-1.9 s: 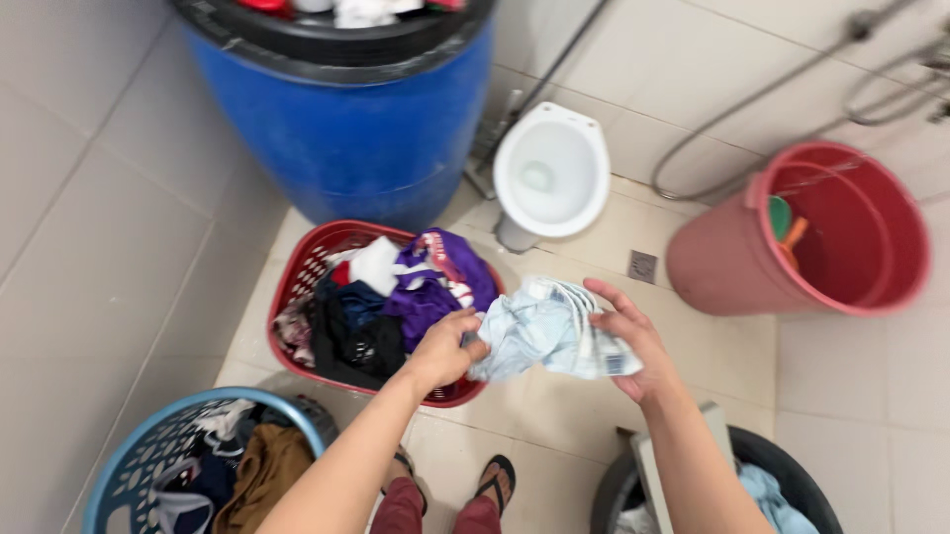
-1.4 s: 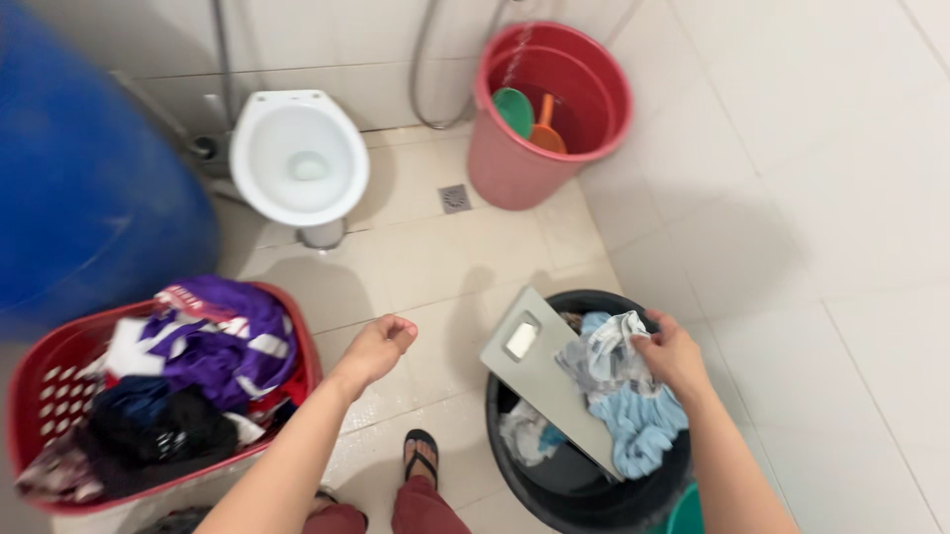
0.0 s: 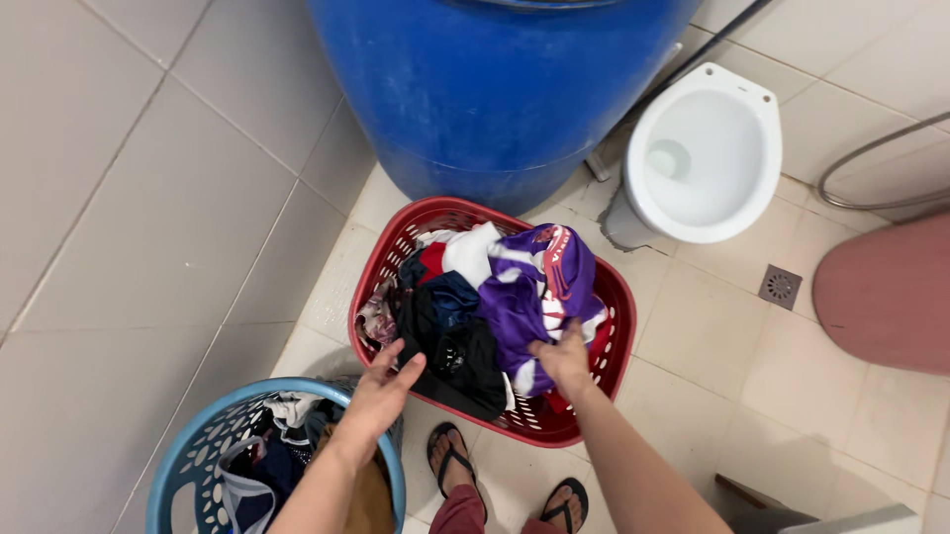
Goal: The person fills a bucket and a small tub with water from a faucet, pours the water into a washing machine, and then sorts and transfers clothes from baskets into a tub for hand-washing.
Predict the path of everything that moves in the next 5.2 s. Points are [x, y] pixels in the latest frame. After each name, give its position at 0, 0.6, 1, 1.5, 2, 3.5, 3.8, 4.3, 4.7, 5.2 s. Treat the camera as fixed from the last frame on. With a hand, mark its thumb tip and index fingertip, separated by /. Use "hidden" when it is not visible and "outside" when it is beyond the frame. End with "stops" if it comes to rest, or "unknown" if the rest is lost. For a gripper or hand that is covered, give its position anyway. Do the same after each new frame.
purple jersey with white trim: [537, 297] [428, 308] [408, 288] [395, 316] stops
red and white garment: [460, 255] [525, 296] [506, 306] [439, 315] [486, 326] [450, 347] stops
pale pink garment: hidden hidden hidden [595, 289] [595, 289] [911, 447] outside outside outside outside
left hand: [420, 358]/[400, 342] [418, 318]/[410, 317] [421, 312]/[401, 307] [349, 314]/[321, 314] [457, 334]/[421, 295] [597, 446]/[571, 401] [759, 521]/[754, 420] outside outside outside/[809, 507]
right hand: [531, 343]/[578, 314] [497, 315]/[531, 332] [485, 331]/[495, 316] [357, 357]/[359, 326] [592, 303]/[570, 304] [914, 448]/[903, 433] outside outside outside outside

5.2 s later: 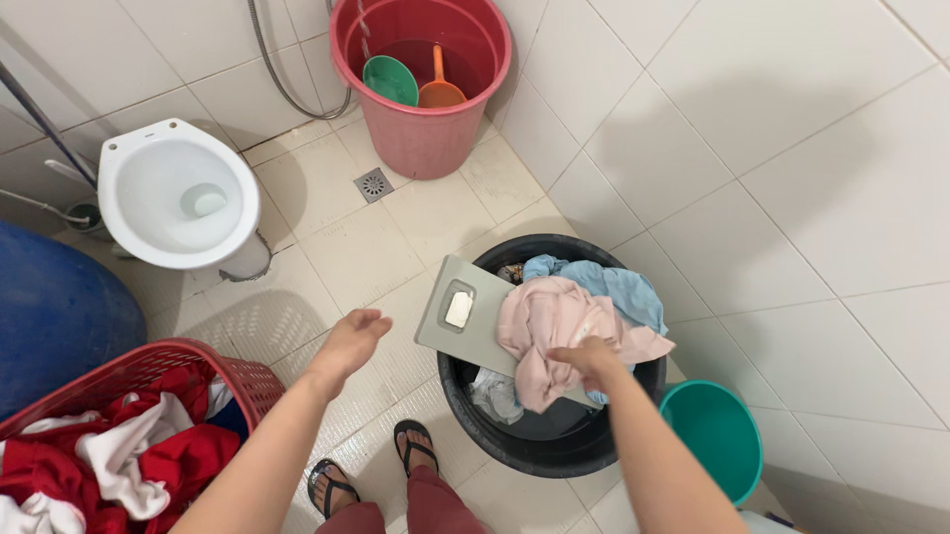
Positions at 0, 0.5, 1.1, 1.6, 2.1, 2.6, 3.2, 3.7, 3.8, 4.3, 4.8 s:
red and white garment: [104, 467] [104, 467] [117, 416] [134, 396] [116, 401] [114, 402] [112, 416] [76, 444] stops
pale pink garment: [564, 334] [516, 328] stops
cream garment: hidden hidden [243, 330] [243, 330] [274, 316] [253, 329] [202, 369] [51, 394] outside [181, 311] [450, 302]
left hand: [387, 320]/[376, 314] [243, 386]/[244, 385] [118, 487]/[100, 485] [141, 373]/[119, 367] [129, 378]/[117, 370] [135, 382]/[120, 372] [156, 427]/[155, 421] [208, 443]/[174, 428] [231, 429]/[158, 398] [229, 313]/[232, 303] [447, 173]/[452, 168]
right hand: [548, 352]/[580, 350] [401, 300]/[415, 289] [288, 347]/[302, 338] [270, 338]/[274, 331] [286, 308]/[287, 314] [269, 331]/[279, 338] [239, 337]/[245, 344] [170, 289]/[179, 298] [130, 269]/[146, 276] [349, 153]/[346, 150] [478, 262]/[489, 228]

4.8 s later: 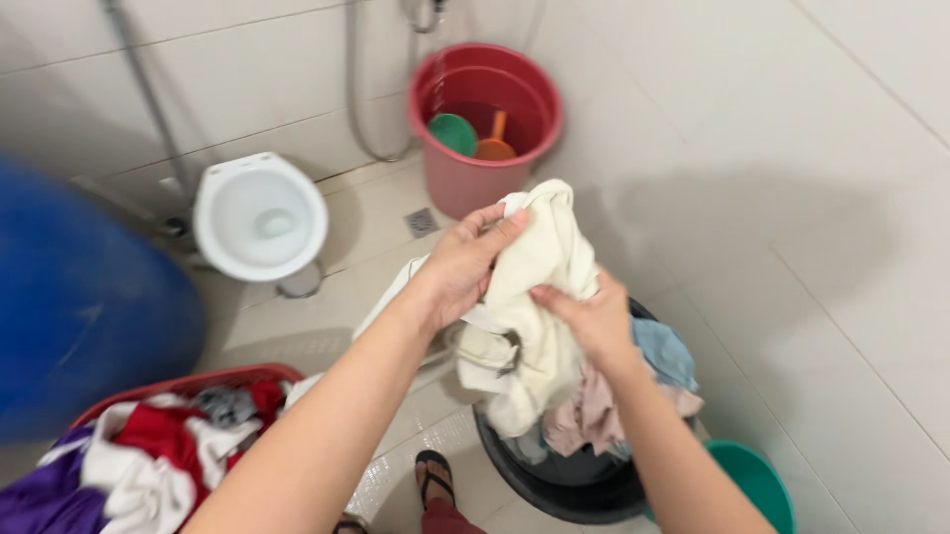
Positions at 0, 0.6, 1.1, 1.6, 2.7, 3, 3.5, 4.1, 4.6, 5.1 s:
red and white garment: [156, 452] [156, 452] [156, 452] [156, 452] [184, 406] [193, 415] [192, 405] stops
cream garment: [531, 311] [704, 357] [590, 342] stops
white garment: hidden hidden hidden hidden [273, 355] [313, 371] [274, 373] [198, 376] [196, 435] [43, 446]
small gray cloth: [224, 405] [224, 405] [224, 405] [224, 405] [235, 366] [266, 408] stops
left hand: [519, 214]/[519, 210] [557, 260]/[551, 265] [347, 320]/[349, 324] [155, 457]/[176, 452] [231, 382]/[235, 380] [252, 397]/[249, 408] [250, 402]/[254, 403] [193, 404]/[227, 408] [214, 398]/[207, 401] [78, 402]/[109, 396]
right hand: [537, 292]/[548, 264] [727, 339]/[756, 346] [589, 296]/[592, 301] [389, 324]/[397, 325] [254, 396]/[266, 400] [325, 351]/[323, 357] [300, 349]/[304, 350] [222, 378]/[244, 386] [264, 428]/[260, 427] [276, 383]/[265, 324]

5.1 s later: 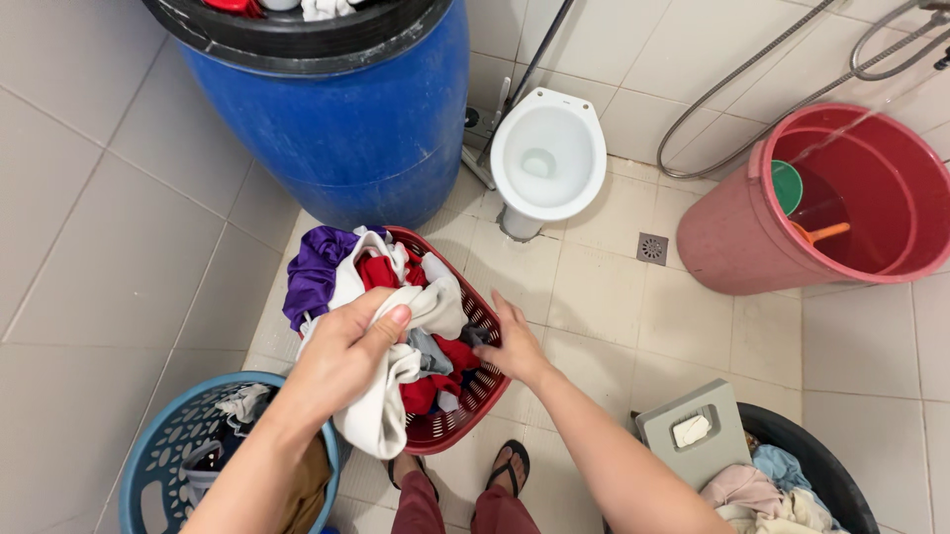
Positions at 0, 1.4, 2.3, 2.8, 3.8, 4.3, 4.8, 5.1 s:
white garment: [393, 356] [621, 313] outside outside outside outside hidden hidden
left hand: [403, 310]/[414, 312] [607, 276]/[579, 251] [745, 505]/[737, 395] outside [607, 412]/[592, 394] [380, 356]/[382, 348] [169, 378]/[206, 371] [133, 411]/[169, 396]
right hand: [477, 350]/[496, 289] [688, 257]/[664, 246] outside outside outside [693, 372]/[678, 364] [529, 319]/[523, 315] [484, 296]/[484, 295]

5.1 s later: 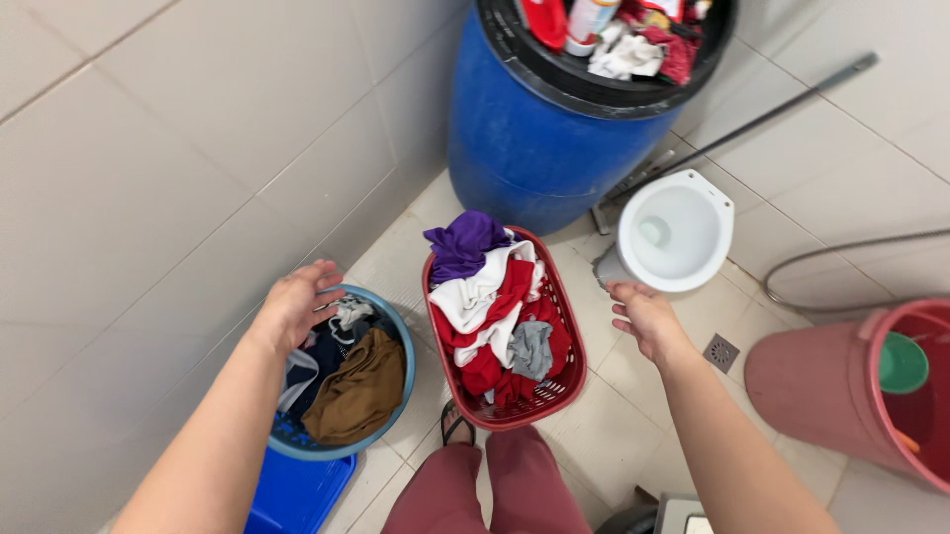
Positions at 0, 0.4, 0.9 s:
left hand: [316, 262]/[332, 264] [303, 278]/[315, 275] [462, 228]/[465, 228]
right hand: [612, 286]/[606, 286] [580, 239]/[578, 240] [629, 193]/[617, 195]

